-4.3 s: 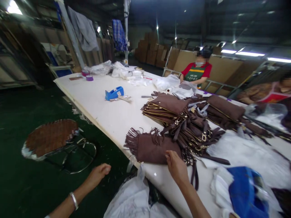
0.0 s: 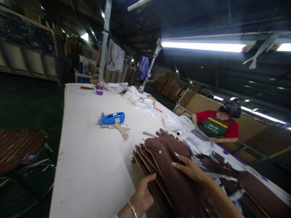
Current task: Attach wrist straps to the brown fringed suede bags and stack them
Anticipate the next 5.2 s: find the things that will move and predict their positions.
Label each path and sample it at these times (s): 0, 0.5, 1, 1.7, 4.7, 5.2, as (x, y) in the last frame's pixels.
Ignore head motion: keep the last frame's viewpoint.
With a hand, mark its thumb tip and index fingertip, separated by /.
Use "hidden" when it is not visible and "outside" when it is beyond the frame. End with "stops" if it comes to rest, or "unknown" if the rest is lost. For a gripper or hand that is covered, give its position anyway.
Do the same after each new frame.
stack of brown fringed bags: (168, 174) (126, 190) (120, 190) (114, 208) (111, 184) (125, 171)
left hand: (156, 175)/(164, 174) (106, 193)/(111, 187) (99, 198)/(105, 192) (97, 204)/(98, 196) (123, 157)/(125, 152) unknown
right hand: (175, 163)/(173, 159) (137, 170)/(140, 167) (132, 174)/(139, 160) (130, 182)/(134, 183) (129, 212)/(141, 205) unknown

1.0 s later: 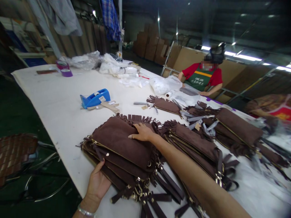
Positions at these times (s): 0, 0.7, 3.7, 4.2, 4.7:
stack of brown fringed bags: (122, 151) (121, 163) (116, 151) (124, 138) (133, 125)
stack of brown fringed bags: (191, 150) (191, 150) (191, 150) (191, 150) (189, 156)
left hand: (107, 162)/(110, 157) (105, 166)/(105, 161) (118, 129)/(119, 124) unknown
right hand: (129, 138)/(133, 126) (128, 144)/(132, 143) (134, 161)/(143, 154) unknown

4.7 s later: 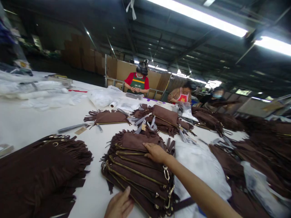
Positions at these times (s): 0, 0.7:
stack of brown fringed bags: (139, 167) (120, 205)
right hand: (146, 157)/(143, 144) (125, 178)/(122, 172)

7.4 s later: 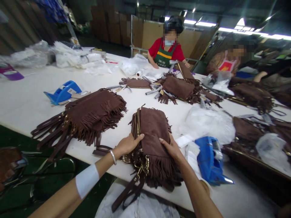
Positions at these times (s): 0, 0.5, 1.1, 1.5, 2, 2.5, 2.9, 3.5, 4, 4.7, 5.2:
stack of brown fringed bags: (152, 140) (150, 140) (150, 140) (146, 139) (145, 135) (158, 123) (150, 133) (153, 133) (146, 135) (148, 134) (150, 132)
left hand: (143, 135)/(137, 134) (133, 144)/(134, 142) (131, 149)/(132, 150) (131, 129)/(135, 139) (141, 130)/(145, 136) (159, 137)/(154, 121) (152, 146)/(152, 126) (156, 143)/(152, 127) (145, 153)/(142, 132) (133, 151)/(128, 139) (123, 141)/(130, 137)
right hand: (162, 138)/(166, 130) (163, 152)/(165, 145) (169, 152)/(167, 148) (154, 131)/(158, 126) unknown

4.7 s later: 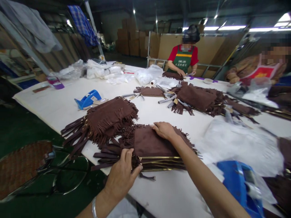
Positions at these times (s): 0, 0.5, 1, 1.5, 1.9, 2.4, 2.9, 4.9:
stack of brown fringed bags: (157, 147) (159, 147) (158, 148) (159, 152) (162, 154) (160, 154) (159, 153) (152, 150)
left hand: (139, 164)/(134, 150) (130, 152)/(137, 148) (124, 176)/(119, 154) (140, 168)/(129, 156) (131, 167)/(129, 150) (136, 169)/(131, 153) (134, 169)/(131, 154) unknown
right hand: (151, 127)/(154, 125) (150, 125)/(152, 131) (149, 126)/(151, 131) (152, 131)/(156, 137) (157, 130)/(160, 136) (157, 130)/(159, 135) (157, 130)/(160, 136) (168, 135)/(169, 132)

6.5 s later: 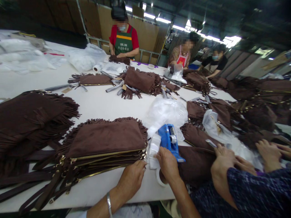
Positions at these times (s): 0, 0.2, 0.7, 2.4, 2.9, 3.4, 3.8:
small clear plastic sleeve: (154, 151) (153, 152) (155, 150) outside (44, 214) outside outside
brown fringed suede bag: (107, 137) (107, 137) (107, 137) (107, 137) (107, 137) (94, 150) (105, 147)
left hand: (143, 169)/(150, 165) (148, 166)/(153, 155) (153, 169)/(155, 155) outside outside outside outside
right hand: (158, 155)/(159, 157) (157, 155)/(159, 157) (159, 154)/(159, 157) (83, 214)/outside (53, 188)/(64, 180) outside outside

